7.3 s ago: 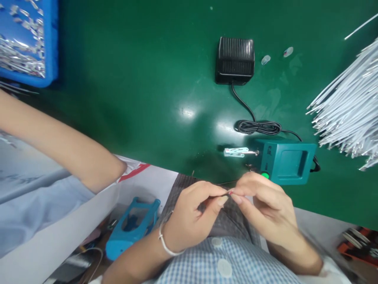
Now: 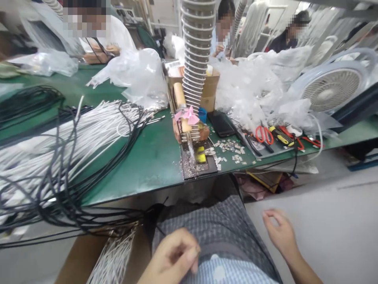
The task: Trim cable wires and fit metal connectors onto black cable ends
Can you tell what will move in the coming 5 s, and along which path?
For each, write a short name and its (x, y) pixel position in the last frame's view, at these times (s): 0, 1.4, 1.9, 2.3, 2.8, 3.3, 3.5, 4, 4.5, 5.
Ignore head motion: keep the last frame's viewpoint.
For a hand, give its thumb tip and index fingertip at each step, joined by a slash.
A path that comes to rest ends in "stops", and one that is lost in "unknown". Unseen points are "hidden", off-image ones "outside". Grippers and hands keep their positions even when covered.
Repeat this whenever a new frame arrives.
black cable with stripped end: (162, 232) hidden hidden (160, 214) (153, 222) (155, 221) (155, 220) (155, 221) (152, 219) (152, 218)
red-handled scissors: (265, 138) (265, 138) (260, 134) (280, 166) (222, 220) (222, 218) (222, 217) (226, 220) (221, 227) (219, 216)

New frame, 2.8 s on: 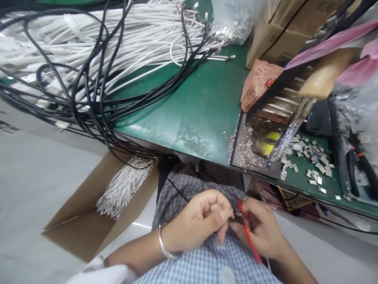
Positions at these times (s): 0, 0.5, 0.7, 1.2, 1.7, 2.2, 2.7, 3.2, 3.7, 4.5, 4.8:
red-handled scissors: (246, 225) (246, 222) (247, 222) (249, 226) (241, 230) (243, 217) (250, 223) (246, 224) (245, 224) (241, 224) (243, 219)
left hand: (233, 211)/(226, 217) (236, 213)/(228, 219) (237, 217)/(228, 222) (240, 221)/(227, 226) (233, 213)/(226, 217) (233, 217)/(231, 221) (238, 222)/(232, 226) (235, 217)/(230, 228) (234, 218)/(228, 227) (226, 210)/(230, 214) (225, 210)/(229, 217)
right hand: (232, 221)/(246, 225) (233, 214)/(251, 227) (233, 215)/(253, 227) (235, 220)/(256, 231) (223, 225)/(245, 232) (231, 214)/(236, 227) (237, 219)/(253, 227) (233, 219)/(253, 229) (233, 219)/(252, 231) (225, 218)/(240, 227) (230, 213)/(246, 223)

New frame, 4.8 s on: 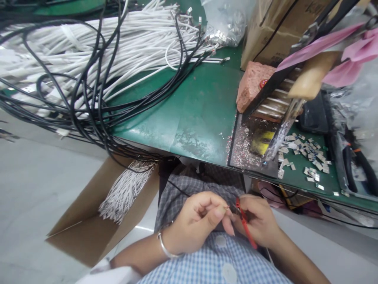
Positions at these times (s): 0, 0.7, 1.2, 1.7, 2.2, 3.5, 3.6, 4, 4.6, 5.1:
left hand: (223, 210)/(228, 217) (223, 208)/(227, 220) (222, 210)/(227, 215) (221, 204)/(226, 220) (221, 206)/(228, 219) (222, 208)/(229, 216) (221, 209)/(228, 217) (224, 212)/(230, 222) (226, 220)/(229, 222) (225, 216)/(232, 223)
right hand: (229, 213)/(246, 223) (230, 212)/(246, 226) (227, 215)/(239, 228) (234, 211)/(246, 222) (235, 210)/(247, 224) (229, 216)/(242, 224) (231, 216)/(243, 222) (231, 212)/(249, 224) (229, 213)/(248, 225) (232, 214)/(246, 223)

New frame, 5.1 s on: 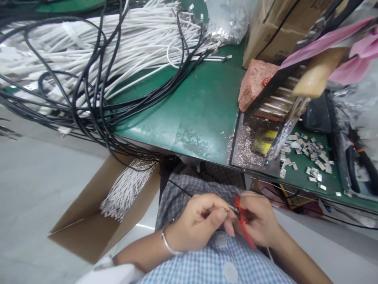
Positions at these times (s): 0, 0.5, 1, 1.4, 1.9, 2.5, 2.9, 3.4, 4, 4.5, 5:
left hand: (226, 215)/(234, 222) (226, 214)/(234, 221) (226, 216)/(234, 223) (227, 214)/(235, 224) (229, 218)/(236, 226) (226, 208)/(233, 210) (226, 207)/(233, 208) (227, 208)/(234, 207) (226, 206)/(235, 213) (225, 206)/(231, 209) (225, 201)/(222, 211)

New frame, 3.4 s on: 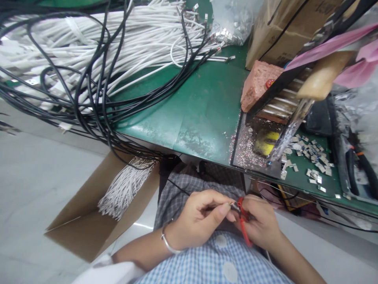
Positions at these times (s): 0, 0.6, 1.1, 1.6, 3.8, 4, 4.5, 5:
black cable with stripped end: (179, 187) (179, 187) (179, 188) (179, 189) (179, 197) stops
red-handled scissors: (242, 217) (242, 218) (240, 216) (239, 216) hidden (260, 231) (248, 226) (247, 226)
left hand: (228, 207)/(235, 207) (227, 206)/(236, 213) (226, 205)/(232, 209) (226, 201)/(222, 210) (231, 207)/(234, 210) (231, 210)/(230, 212) (233, 212)/(229, 216) (236, 213)/(228, 216)

